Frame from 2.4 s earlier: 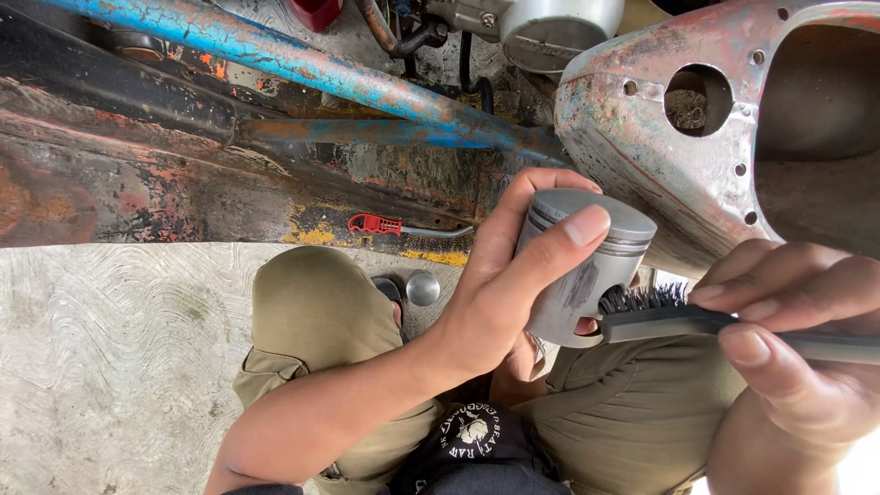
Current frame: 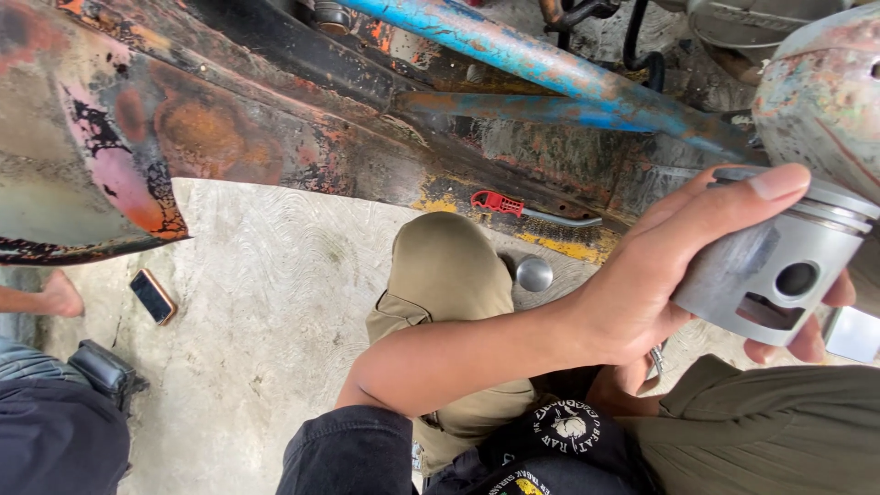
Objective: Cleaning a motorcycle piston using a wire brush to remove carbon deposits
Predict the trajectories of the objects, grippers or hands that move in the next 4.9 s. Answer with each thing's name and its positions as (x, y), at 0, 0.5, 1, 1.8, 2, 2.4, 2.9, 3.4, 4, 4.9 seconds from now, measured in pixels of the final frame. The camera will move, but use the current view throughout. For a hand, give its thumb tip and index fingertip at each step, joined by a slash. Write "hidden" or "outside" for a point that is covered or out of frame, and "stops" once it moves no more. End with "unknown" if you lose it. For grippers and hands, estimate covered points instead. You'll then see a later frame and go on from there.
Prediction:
silver metal piston: (777, 257) (780, 256) (802, 253) (793, 274) stops
left hand: (795, 180)/(826, 282) (794, 175)/(825, 271) (839, 201)/(877, 233) (800, 188)/(876, 217) (797, 183)/(876, 204) (832, 219)/(869, 205) (839, 229)/(868, 204) (847, 248)/(867, 208) (840, 245)/(865, 211) (839, 242)/(868, 210)

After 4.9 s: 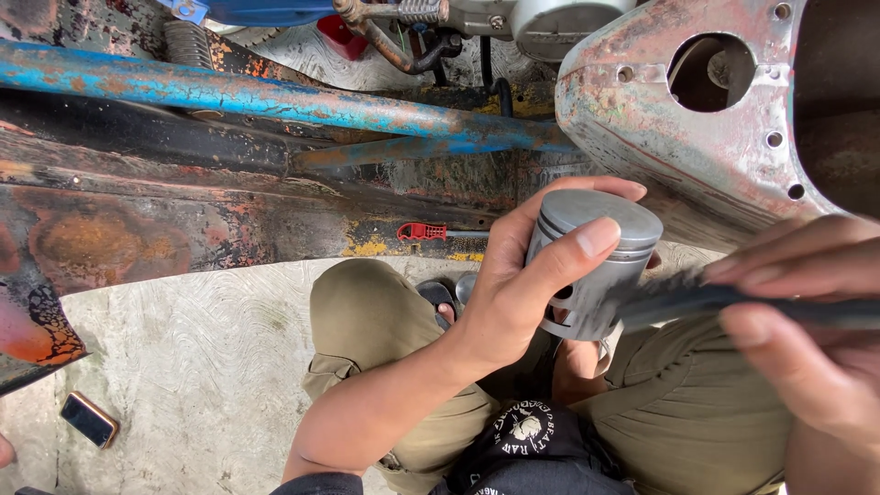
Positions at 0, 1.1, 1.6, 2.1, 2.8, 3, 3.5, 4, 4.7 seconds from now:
black-handled wire brush: (752, 305) (748, 317) (738, 350) (744, 331) (745, 330) (730, 355) (727, 358) (729, 364) (727, 367)
left hand: (605, 234)/(635, 198) (600, 224)/(632, 192) (604, 230)/(635, 194) (604, 233)/(635, 196) (604, 230)/(634, 194) (608, 231)/(635, 193) (601, 225)/(633, 193) (591, 220)/(633, 193) (591, 217)/(635, 194)
right hand: (735, 313)/(759, 281) (705, 327)/(725, 297) (657, 355)/(667, 326) (696, 337)/(708, 310) (700, 339)/(712, 309) (645, 361)/(653, 329) (642, 365)/(650, 332) (668, 365)/(685, 334) (670, 369)/(682, 339)

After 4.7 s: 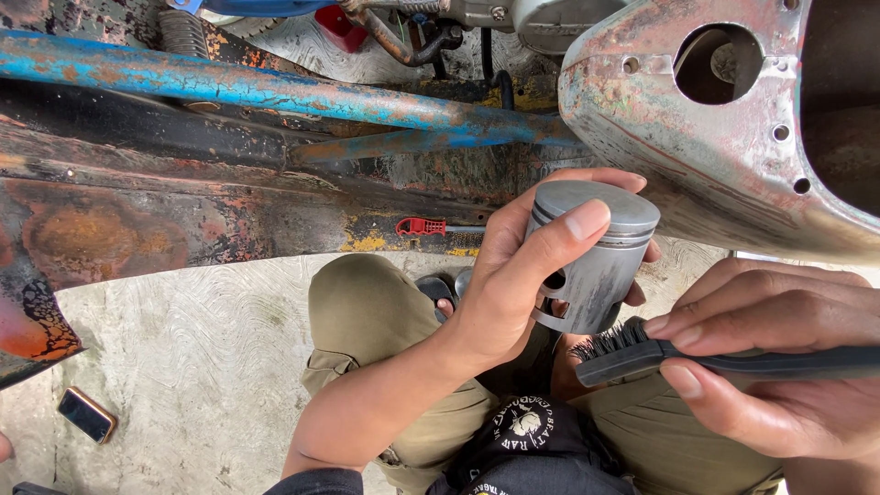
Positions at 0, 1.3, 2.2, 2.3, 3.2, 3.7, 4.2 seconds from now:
right hand: (670, 367)/(683, 337) (656, 365)/(671, 336) (648, 360)/(666, 335) stops

